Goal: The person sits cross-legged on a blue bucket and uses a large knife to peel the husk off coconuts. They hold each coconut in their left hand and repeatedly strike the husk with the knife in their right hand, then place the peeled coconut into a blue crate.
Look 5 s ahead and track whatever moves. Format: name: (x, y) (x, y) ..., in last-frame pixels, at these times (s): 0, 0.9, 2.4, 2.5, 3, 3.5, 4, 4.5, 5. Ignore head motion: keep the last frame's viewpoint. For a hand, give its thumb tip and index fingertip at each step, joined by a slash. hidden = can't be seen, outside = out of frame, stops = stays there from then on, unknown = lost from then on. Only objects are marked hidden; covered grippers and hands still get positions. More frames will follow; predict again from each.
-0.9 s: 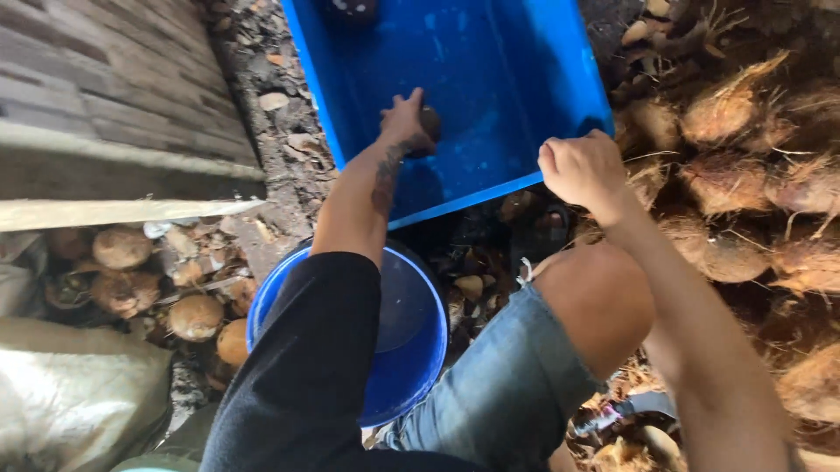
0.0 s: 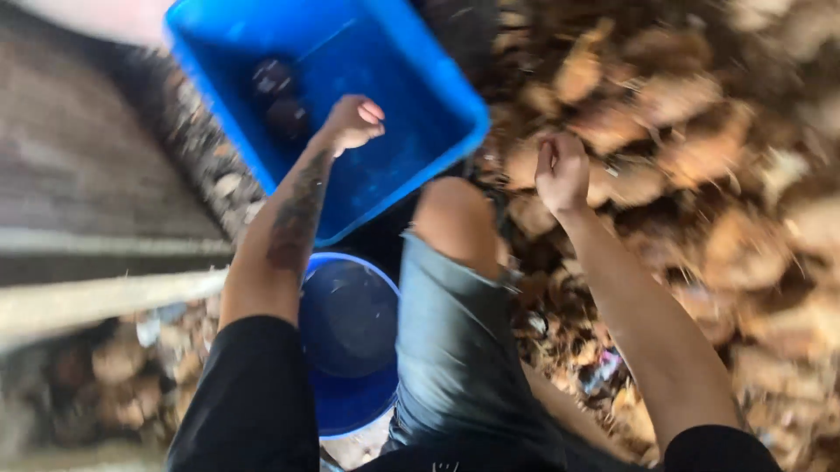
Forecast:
large curved knife: (597, 376) (620, 338) (682, 382) (798, 431) (730, 384) (676, 385) (733, 361) outside outside
brown fibrous coconut: hidden (567, 173) (585, 296) (589, 293) (595, 280) (586, 293) (606, 346) (622, 331) (609, 279)
tuft of coconut husk: hidden hidden hidden hidden hidden hidden (639, 348) (828, 434) (742, 418)
left hand: (379, 130)/(384, 122) (593, 203)/(584, 151) (607, 269)/(593, 258) (604, 266)/(592, 253) (607, 245)/(603, 248) (599, 268)/(597, 258) (622, 383)/(635, 329) (618, 298)/(637, 305) (615, 248)/(618, 256)
right hand: (551, 145)/(541, 146) (564, 350)/(591, 352) (621, 404)/(612, 414) (667, 430)/(664, 438) (640, 415)/(634, 421) (617, 378)/(608, 385) (630, 346)/(649, 346) outside/(830, 432) (778, 415)/(793, 424)

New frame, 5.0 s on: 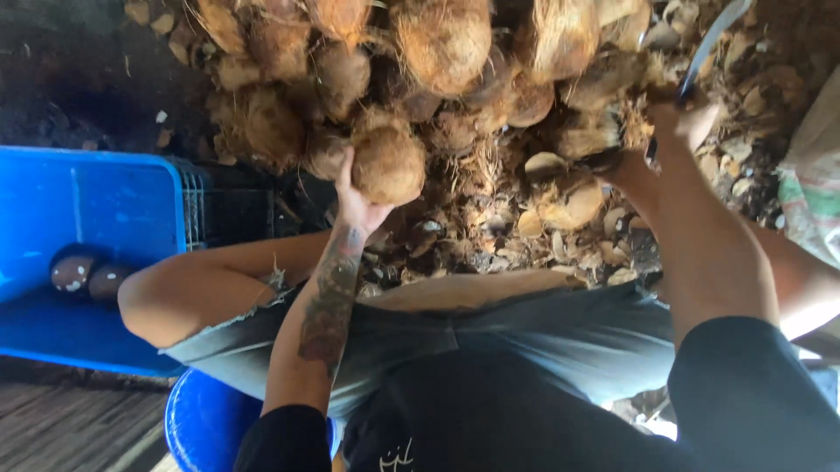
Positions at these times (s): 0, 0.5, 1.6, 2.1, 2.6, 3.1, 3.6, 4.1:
large curved knife: (702, 55) (684, 36) (437, 223) (417, 223) (436, 211) (393, 205) (423, 220) (429, 221)
brown fibrous coconut: (387, 164) (381, 153) (383, 173) (382, 179) (390, 179) (392, 174) (389, 182) (386, 182)
left hand: (346, 147)/(386, 133) (337, 138)/(381, 124) (350, 142)/(377, 143) (358, 146)/(376, 151) (365, 142)/(380, 148) (363, 148)/(397, 135) (362, 155)/(387, 153) (353, 149)/(378, 157)
right hand: (652, 99)/(671, 92) (618, 65)/(632, 53) (448, 274)/(451, 280) (440, 275)/(443, 278) (448, 268)/(449, 273) (426, 279)/(428, 275) (447, 289)/(449, 294) (447, 285)/(448, 269)

